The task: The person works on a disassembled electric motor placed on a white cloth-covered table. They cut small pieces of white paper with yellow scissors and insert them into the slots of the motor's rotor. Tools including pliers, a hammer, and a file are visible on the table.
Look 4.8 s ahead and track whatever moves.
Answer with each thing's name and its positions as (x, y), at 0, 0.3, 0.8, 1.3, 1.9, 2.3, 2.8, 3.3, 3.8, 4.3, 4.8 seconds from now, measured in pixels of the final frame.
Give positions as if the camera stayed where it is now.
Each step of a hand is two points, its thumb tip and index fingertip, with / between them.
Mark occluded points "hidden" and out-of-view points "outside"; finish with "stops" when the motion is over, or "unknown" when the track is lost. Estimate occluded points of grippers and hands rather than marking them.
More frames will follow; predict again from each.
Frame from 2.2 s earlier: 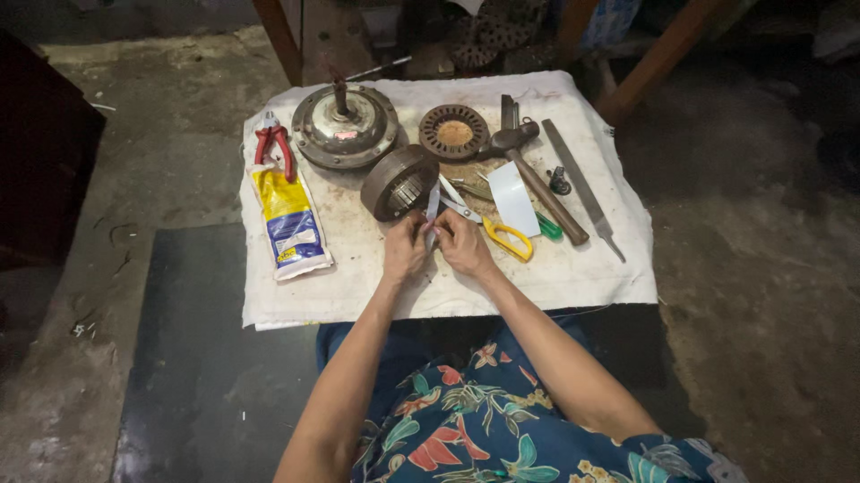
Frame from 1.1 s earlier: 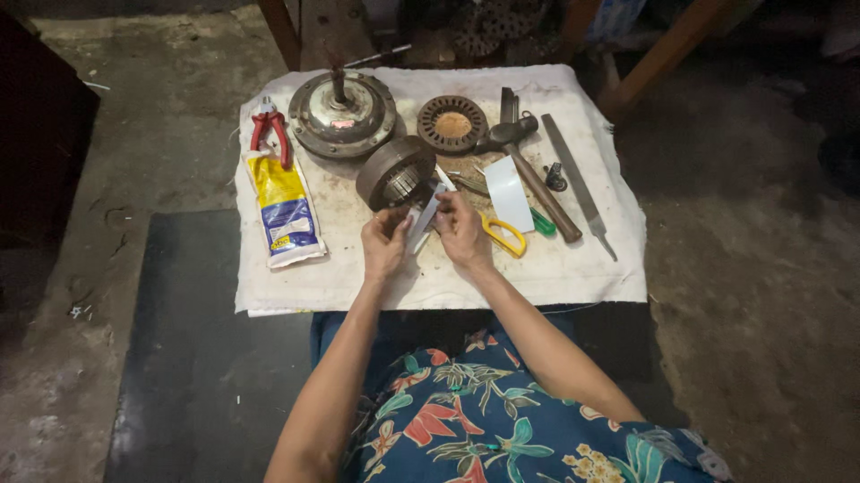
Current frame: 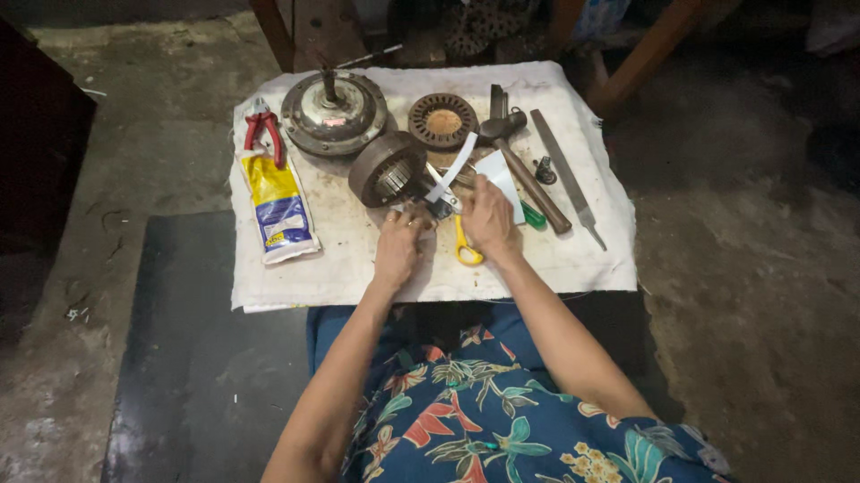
yellow-handled scissors: (464, 233) (473, 240) (485, 231) (502, 235) (517, 231) (517, 222) (515, 228) (510, 238) (506, 234) (520, 225) (516, 221)
flat dark metal piece: (439, 208) (439, 208) (439, 208) (439, 208) (439, 208) (439, 208) (439, 208) (439, 208) (439, 208) (435, 208) (460, 187)
left hand: (417, 249)/(427, 226) (419, 249)/(425, 222) (417, 258)/(420, 245) (414, 259)/(419, 237) (420, 260)/(424, 239) (414, 256)/(422, 247) (426, 261)/(425, 243) (412, 259)/(416, 248) (413, 257)/(423, 240) stops
right hand: (465, 197)/(476, 184) (455, 206)/(461, 194) (463, 207)/(464, 185) (463, 224)/(454, 205) (473, 223)/(461, 209) (456, 232)/(451, 220) (457, 235)/(460, 229) (454, 241)/(449, 236) (449, 242)/(446, 235) (463, 215)/(462, 205) (478, 204)/(470, 186)

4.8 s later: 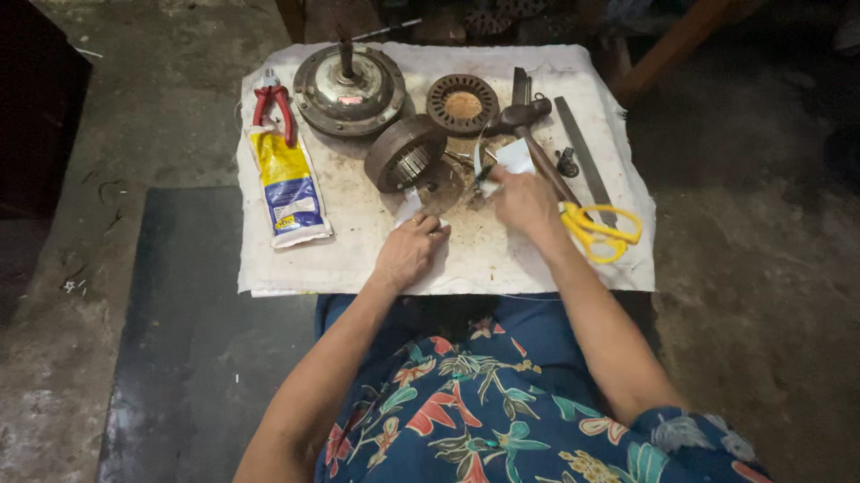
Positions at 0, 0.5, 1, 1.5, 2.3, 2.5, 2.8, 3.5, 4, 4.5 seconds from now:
yellow-handled scissors: (572, 223) (572, 222) (569, 236) (562, 239) (584, 246) stops
flat dark metal piece: (484, 174) (477, 194) (467, 181) (464, 172) (487, 180) (486, 189) (478, 192) hidden hidden hidden
left hand: (439, 246)/(447, 232) (433, 252)/(448, 230) (434, 245)/(448, 228) (435, 247)/(449, 228) (452, 234)/(450, 215) (468, 211)/(468, 167) (482, 206)/(484, 178) (451, 208)/(448, 201) (334, 184)/(333, 177) (387, 226)/(387, 213)
right hand: (501, 192)/(493, 173) (489, 196)/(473, 178) (491, 196)/(484, 183) (473, 164)/(493, 187) (493, 204)/(498, 167) (487, 211)/(487, 160) (490, 216)/(487, 168) (480, 223)/(484, 170) (478, 207)/(482, 196) (467, 225)/(468, 219)

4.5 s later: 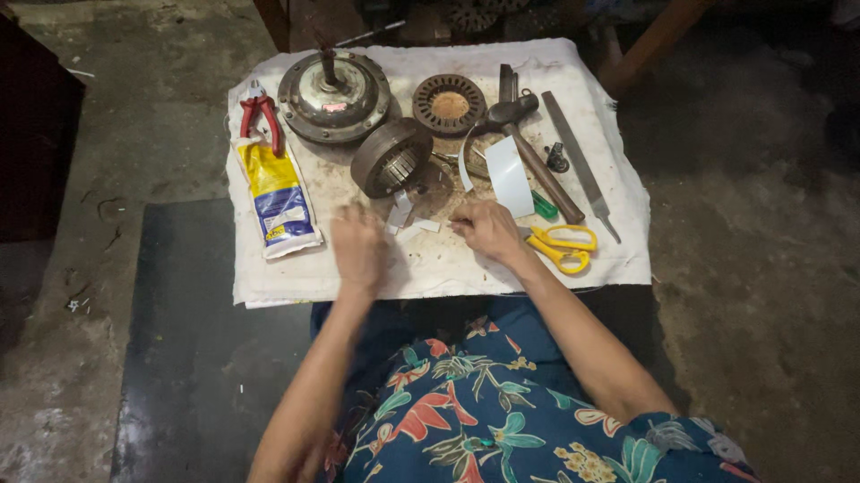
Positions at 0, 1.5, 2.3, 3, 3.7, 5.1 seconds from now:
flat dark metal piece: hidden (444, 211) (440, 211) hidden hidden (454, 105)
left hand: (374, 231)/(373, 217) (435, 201)/(440, 196) (438, 187)/(434, 185) (430, 202)/(430, 193) (460, 105)/(460, 106) (421, 237)/(428, 227)
right hand: (454, 226)/(455, 220) (463, 217)/(468, 217) (470, 220)/(465, 217) (463, 219)/(465, 217) (457, 220)/(461, 216) (450, 220)/(454, 221)

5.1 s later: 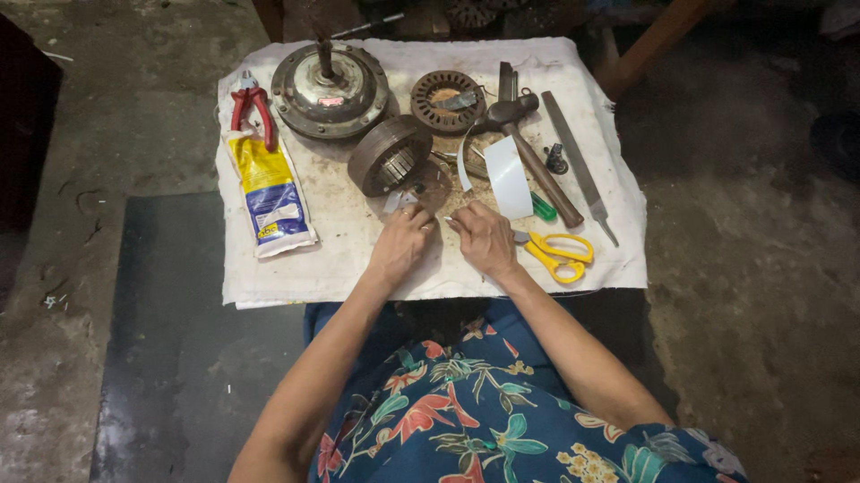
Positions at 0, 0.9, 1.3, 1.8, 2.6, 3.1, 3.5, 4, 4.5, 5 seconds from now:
left hand: (421, 238)/(429, 227) (419, 243)/(418, 234) (427, 250)/(434, 225) (426, 252)/(440, 228) (431, 250)/(441, 228) (433, 251)/(442, 231) (434, 249)/(439, 232) (433, 251)/(440, 232) (432, 247)/(437, 228) (432, 244)/(431, 225)

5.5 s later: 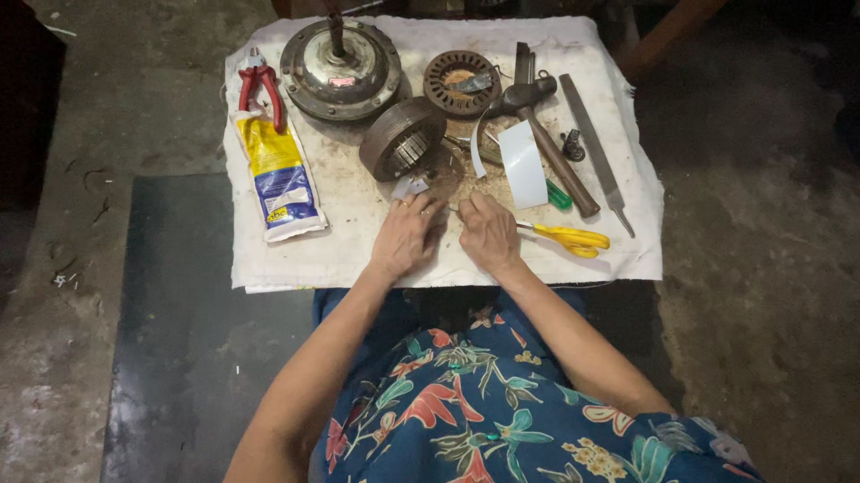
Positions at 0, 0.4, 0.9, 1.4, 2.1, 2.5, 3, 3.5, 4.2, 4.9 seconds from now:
left hand: (441, 228)/(443, 203) (439, 226)/(452, 205) (435, 228)/(451, 208) (435, 232)/(450, 208) (437, 222)/(438, 194) (430, 218)/(429, 181) (394, 248)/(384, 234) (380, 233)/(376, 214) (374, 252)/(389, 245) (395, 251)/(368, 241)
right hand: (468, 218)/(466, 217) (468, 219)/(464, 218) (467, 222)/(465, 220) (468, 222)/(464, 220) (480, 207)/(477, 201) (445, 211)/(450, 190) (440, 214)/(445, 201) stops

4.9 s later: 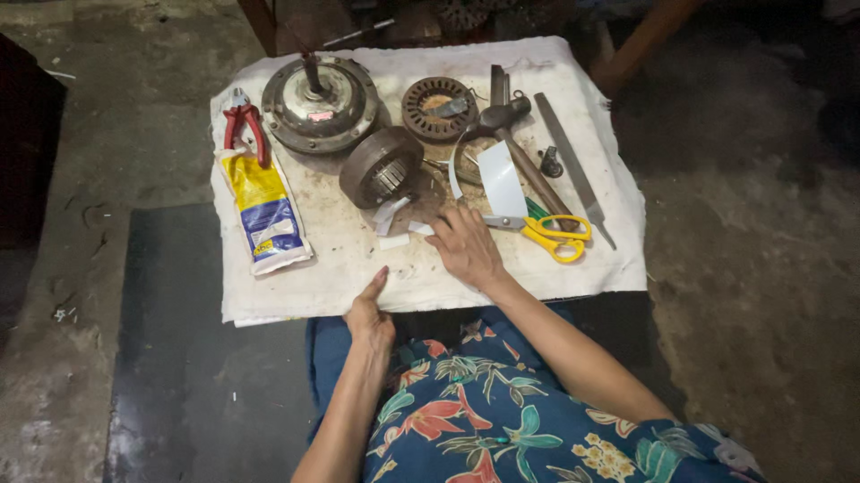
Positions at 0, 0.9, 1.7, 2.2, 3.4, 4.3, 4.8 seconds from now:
small white paper piece: (421, 228) (429, 225) (423, 227) (423, 230) (427, 234) (438, 243) (437, 242)
left hand: (386, 275)/(360, 266) (428, 220)/(427, 218) (419, 224)/(423, 226) (422, 228)/(423, 231) (426, 230)/(425, 235) (420, 239)/(420, 235) (431, 234)/(426, 236)

